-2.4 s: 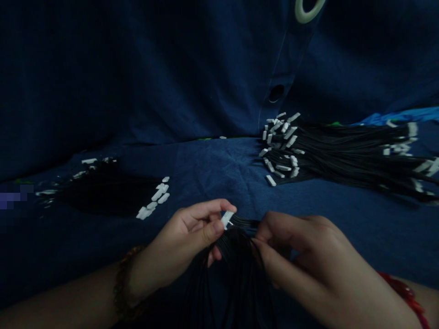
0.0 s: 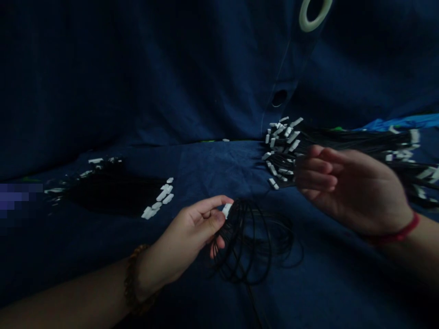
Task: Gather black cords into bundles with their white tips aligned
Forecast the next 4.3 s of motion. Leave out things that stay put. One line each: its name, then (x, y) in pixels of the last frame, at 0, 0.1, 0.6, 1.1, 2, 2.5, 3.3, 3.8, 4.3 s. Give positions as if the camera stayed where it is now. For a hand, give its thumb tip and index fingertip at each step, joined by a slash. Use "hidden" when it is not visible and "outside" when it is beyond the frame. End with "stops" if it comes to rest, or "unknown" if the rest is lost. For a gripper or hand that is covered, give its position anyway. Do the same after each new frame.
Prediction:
looped black cord bundle with white connectors: (248, 238) (249, 238) (227, 230) (227, 239) (246, 251) (249, 250) (250, 238) (250, 228) (241, 226)
left hand: (228, 212)/(231, 202) (228, 211)/(231, 202) (231, 215)/(233, 206) (240, 221)/(240, 213) (240, 226)/(245, 216) (236, 219)/(241, 212) (233, 211)/(235, 203) (234, 211)/(236, 204) (230, 210)/(232, 203)
right hand: (326, 159)/(312, 159) (343, 140)/(317, 135) (266, 252)/(266, 265) (259, 243)/(261, 256) (267, 241)/(265, 259) (266, 234)/(266, 243) (240, 244)/(242, 264) (298, 184)/(294, 182) (271, 211)/(266, 216)

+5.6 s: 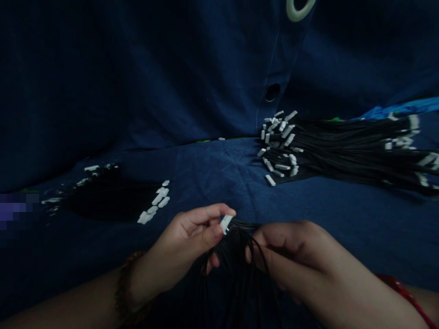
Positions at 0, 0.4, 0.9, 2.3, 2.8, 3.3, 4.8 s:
looped black cord bundle with white connectors: (235, 256) (234, 254) (237, 256) (258, 260) (258, 268) (264, 285) (256, 302)
left hand: (233, 227)/(237, 216) (227, 226)/(235, 214) (231, 229)/(239, 219) (226, 233)/(230, 216) (237, 246)/(239, 224) (242, 250)/(243, 227) (249, 262)/(246, 233)

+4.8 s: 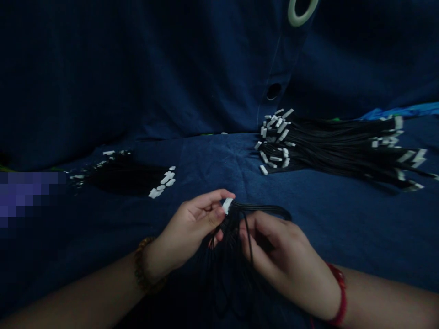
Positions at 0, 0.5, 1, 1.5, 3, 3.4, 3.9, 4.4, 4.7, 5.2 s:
looped black cord bundle with white connectors: (235, 238) (228, 238) (228, 240) (232, 237) (227, 226) (228, 226) (230, 232) (241, 241) (246, 248) (251, 253)
left hand: (232, 211)/(234, 198) (229, 208)/(230, 195) (230, 211)/(233, 197) (229, 207)/(231, 195) (229, 212)/(234, 205) (231, 214)/(234, 206) (233, 212)/(236, 205) (234, 210)/(237, 202) (238, 217)/(242, 209) (239, 220)/(242, 211)
right hand: (243, 236)/(241, 245) (242, 242)/(232, 239) (240, 243)/(238, 257) (241, 235)/(233, 235) (252, 237)/(257, 256) (253, 235)/(254, 254) (254, 235)/(258, 254) (253, 230)/(260, 250) (253, 232)/(257, 253) (250, 233)/(243, 242)

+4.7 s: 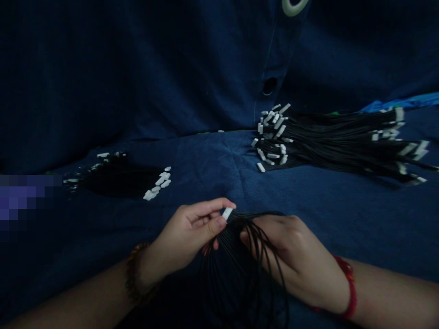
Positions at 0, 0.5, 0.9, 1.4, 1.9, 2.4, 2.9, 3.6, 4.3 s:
looped black cord bundle with white connectors: (240, 251) (246, 256) (247, 256) (231, 217) (240, 222) (237, 229) (233, 228) (225, 236) (230, 246)
left hand: (232, 219)/(237, 210) (233, 222)/(238, 212) (234, 224)/(241, 213) (219, 203)/(224, 194) (220, 205)/(225, 196) (223, 206)/(229, 200) (225, 207)/(230, 200) (223, 209)/(227, 198) (226, 214)/(233, 207)
right hand: (247, 235)/(253, 256) (245, 235)/(239, 245) (244, 236)/(237, 241) (253, 210)/(247, 205) (262, 281)/(252, 296) (240, 253)/(235, 263) (242, 225)/(237, 230) (245, 220)/(256, 237) (247, 240)/(258, 264)

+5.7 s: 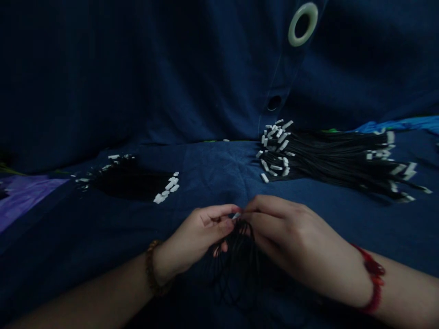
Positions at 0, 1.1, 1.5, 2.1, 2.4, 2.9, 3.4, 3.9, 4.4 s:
looped black cord bundle with white connectors: (239, 251) (234, 241) (237, 242) (231, 240) (225, 244) (237, 240) (242, 237) (227, 233) (224, 239)
left hand: (238, 221)/(243, 210) (231, 225)/(236, 208) (232, 215)/(235, 206) (234, 219)/(236, 205) (231, 220)/(235, 202) (234, 220)/(237, 207) (230, 217)/(231, 202) (226, 217)/(228, 199) (229, 221)/(233, 202)

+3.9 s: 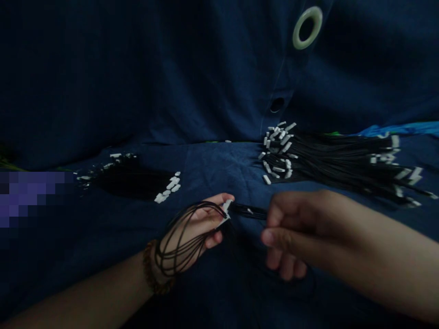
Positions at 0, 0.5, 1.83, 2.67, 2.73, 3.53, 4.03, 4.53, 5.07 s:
looped black cord bundle with white connectors: (230, 233) (226, 240) (231, 252) (233, 228) (233, 228) (230, 239) (230, 239) (234, 239) (241, 226)
left hand: (228, 217)/(231, 199) (232, 221)/(236, 203) (235, 215)/(241, 208) (225, 211)/(228, 195) (226, 212)/(228, 196) (230, 209)/(232, 197) (231, 209)/(232, 197) (233, 211)/(233, 198) (228, 210)/(229, 197)
right hand: (265, 228)/(269, 249) (253, 231)/(261, 245) (253, 234)/(261, 247) unknown

